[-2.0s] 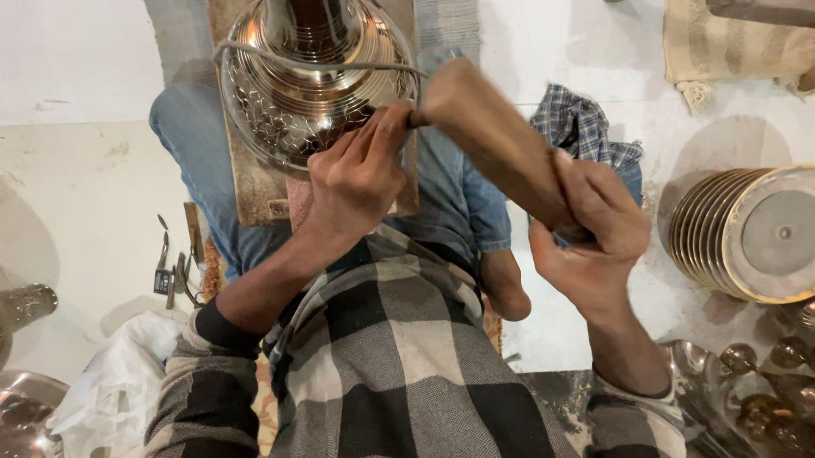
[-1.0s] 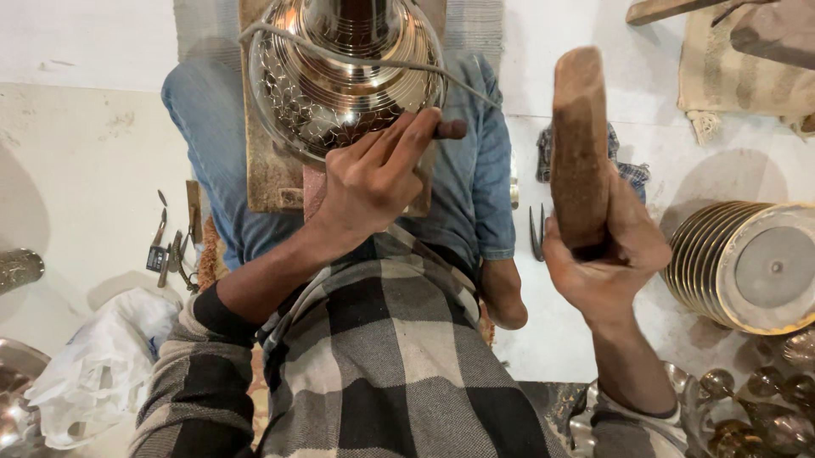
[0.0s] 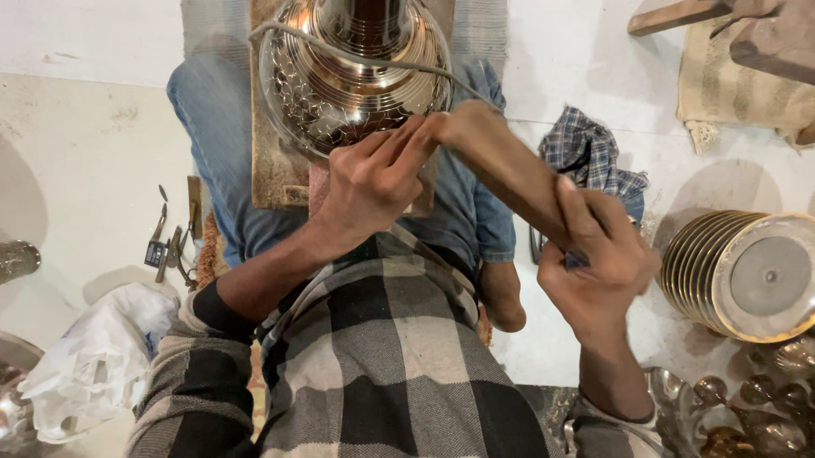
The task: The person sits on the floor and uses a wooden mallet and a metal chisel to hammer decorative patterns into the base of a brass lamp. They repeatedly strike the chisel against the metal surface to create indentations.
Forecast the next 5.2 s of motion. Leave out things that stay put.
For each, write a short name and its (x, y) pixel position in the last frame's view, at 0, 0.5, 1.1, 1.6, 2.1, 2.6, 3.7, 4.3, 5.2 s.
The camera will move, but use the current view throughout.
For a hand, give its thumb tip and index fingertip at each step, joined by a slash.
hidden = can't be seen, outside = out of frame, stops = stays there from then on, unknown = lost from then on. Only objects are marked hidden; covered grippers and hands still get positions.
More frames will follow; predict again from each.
wooden mallet stick: (516, 176) (565, 190) (551, 184) (576, 194) (518, 191) (508, 190) (507, 191) (515, 195) (509, 204)
dark metal chisel: (420, 136) (428, 142) (432, 145) (425, 146) (420, 143) (417, 146) (411, 143) (408, 145) (409, 151)
left hand: (422, 139)/(435, 114) (425, 146)/(432, 121) (423, 153)/(436, 124) (418, 149)/(430, 125) (411, 145)/(424, 123) (407, 151)/(425, 126) (413, 153)/(423, 127) (426, 164)/(422, 126) (418, 182)/(419, 130)
right hand: (560, 240)/(585, 182) (557, 239)/(580, 184) (559, 234)/(589, 182) (557, 239)/(575, 186) (553, 239)/(568, 191) (548, 247)/(573, 191) (539, 244)/(565, 194) (537, 242)/(559, 194) (532, 243)/(549, 202)

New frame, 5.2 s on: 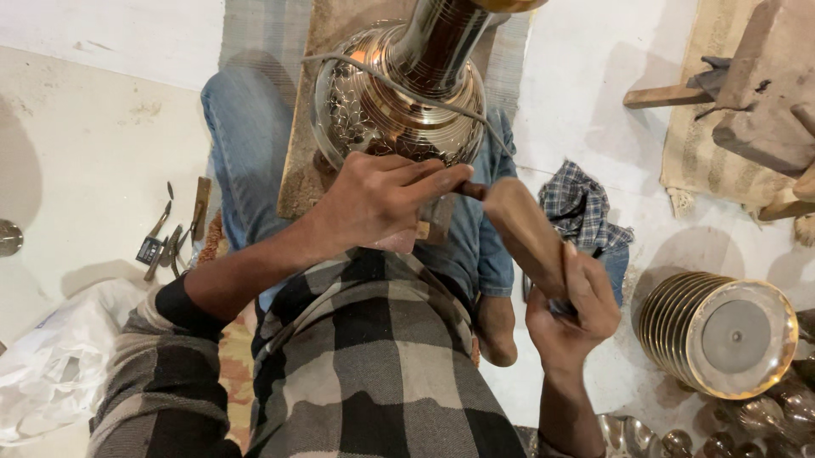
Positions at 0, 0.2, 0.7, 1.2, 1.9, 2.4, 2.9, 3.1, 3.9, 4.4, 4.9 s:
wooden mallet stick: (530, 242) (547, 243) (524, 243) (513, 243) (532, 253) (545, 259) (526, 254) (532, 259) (536, 271) (502, 250) (533, 269)
dark metal chisel: (450, 183) (450, 182) (448, 184) (439, 183) (439, 187) (438, 191) (431, 191) (432, 191) (424, 191) (417, 194) (417, 191)
left hand: (452, 212)/(463, 166) (441, 197)/(465, 168) (442, 214)/(465, 169) (436, 208)/(462, 170) (425, 207)/(454, 174) (423, 207)/(452, 177) (412, 202)/(442, 175) (413, 192)/(446, 176) (409, 195)/(442, 175) (401, 199)/(433, 176) (400, 195)/(435, 179)
right hand: (546, 279)/(569, 244) (547, 282)/(569, 242) (533, 280)/(558, 246) (528, 286)/(569, 252) (526, 277)/(558, 253) (516, 284)/(548, 248) (519, 275)/(544, 245) (518, 278)/(540, 253) (513, 275)/(541, 256) (507, 277)/(524, 258) (508, 274)/(521, 261)

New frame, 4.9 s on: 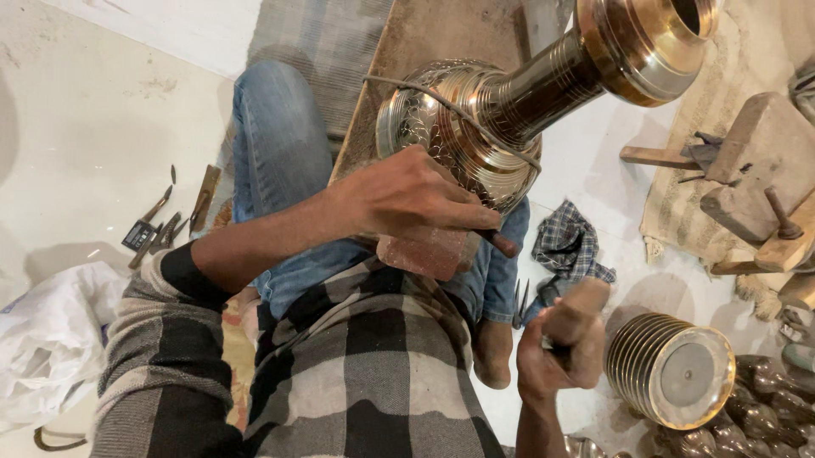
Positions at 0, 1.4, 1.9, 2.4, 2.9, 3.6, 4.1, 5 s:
wooden mallet stick: (573, 313) (577, 285) (526, 265) (604, 331) (555, 295) (582, 309) (536, 279) (545, 299)
dark metal chisel: (484, 230) (468, 138) (478, 221) (481, 235) (476, 230) (467, 228) (460, 222) (443, 221)
left hand: (465, 231)/(505, 223) (448, 167)/(479, 130) (452, 198)/(499, 209) (454, 207)/(492, 224) (455, 215)/(487, 215) (445, 212)/(479, 220) (429, 197)/(473, 211) (434, 200)/(469, 213)
right hand: (544, 314)/(565, 305) (509, 277)/(543, 255) (483, 270)/(497, 261) (550, 280)/(566, 278) (554, 277)/(575, 279) (543, 281)/(562, 279) (531, 275)/(552, 272) (535, 276)/(554, 271)

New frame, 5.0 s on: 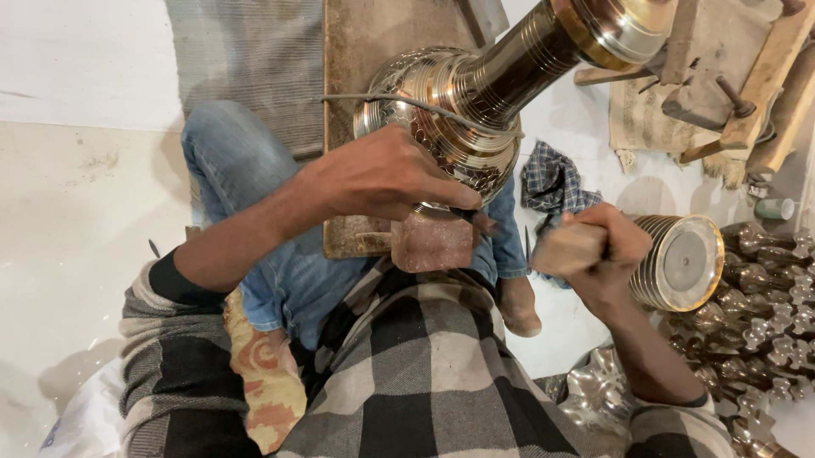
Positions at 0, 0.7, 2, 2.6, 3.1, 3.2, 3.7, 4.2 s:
wooden mallet stick: (573, 248) (553, 229) (571, 256) (579, 254) (528, 225) (564, 251) (529, 231) (578, 260)
dark metal chisel: (469, 214) (467, 213) (450, 209) (443, 205) (439, 201) (441, 203) stops
left hand: (451, 195)/(493, 199) (436, 183)/(496, 200) (418, 191)/(478, 195) (420, 179)/(477, 191) (406, 181)/(473, 183) (405, 187)/(473, 187) (409, 167)/(468, 188) (405, 169)/(467, 194)
right hand: (557, 230)/(574, 220) (554, 230)/(565, 222) (543, 224)/(560, 219) (545, 214)/(562, 216) (538, 224)/(556, 216) (534, 221)/(556, 213) (534, 209)/(551, 211) (539, 211)/(561, 207)

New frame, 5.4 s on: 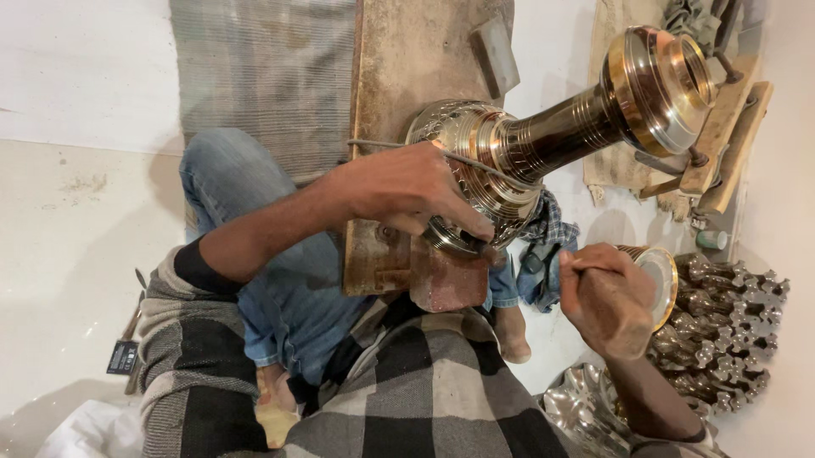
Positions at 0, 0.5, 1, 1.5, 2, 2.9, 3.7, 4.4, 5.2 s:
wooden mallet stick: (614, 309) (598, 255) (557, 248) (545, 242) (563, 214) (560, 222) (585, 258) (570, 263) (574, 250)
dark metal chisel: (476, 243) (378, 108) (289, 216) (548, 216) (520, 235) hidden hidden hidden hidden
left hand: (450, 218)/(506, 235) (406, 88)/(410, 62) (302, 191)/(275, 173) (544, 222)/(561, 201) (516, 235)/(543, 207) (501, 242)/(517, 225) (539, 245)/(537, 227) (539, 246)/(534, 227) (524, 244)/(526, 224)
right hand: (555, 254)/(573, 266) (532, 251)/(550, 247) (505, 264)/(507, 262) (518, 265)/(527, 261) (597, 259)/(620, 232) (628, 265)/(632, 235) (634, 262)/(644, 238) (636, 262)/(654, 249) (617, 257)/(643, 248)

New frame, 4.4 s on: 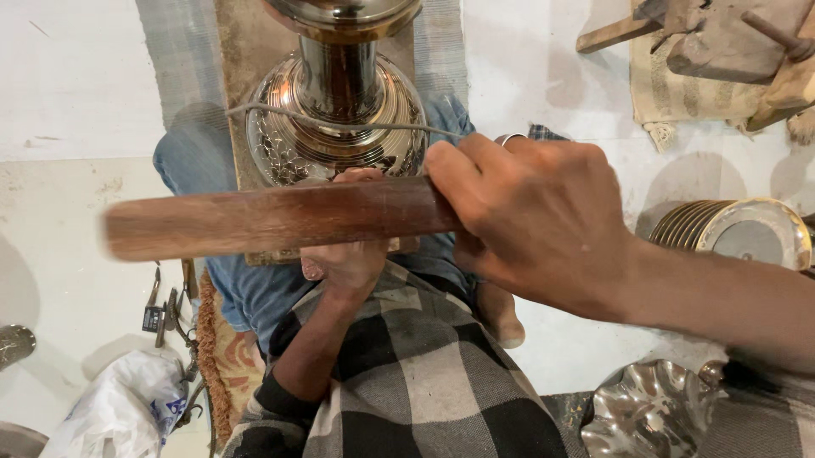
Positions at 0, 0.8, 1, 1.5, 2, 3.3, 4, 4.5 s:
wooden mallet stick: (325, 214) (359, 198) (269, 216) (264, 206) (267, 237) (356, 180) (349, 179) (399, 126)
left hand: (394, 200)/(371, 177) (376, 200)/(363, 175) (392, 204)/(365, 180) (385, 211)/(363, 191) (391, 212)/(374, 195) (368, 207)/(367, 198) (372, 216)/(366, 200) (364, 211)/(347, 172)
right hand: (468, 206)/(468, 185) (455, 203)/(473, 186) (444, 202)/(453, 185) (442, 198)/(451, 172) (452, 209)/(459, 178) (484, 197)/(489, 171) (479, 197)/(482, 165) (462, 214)/(472, 190)

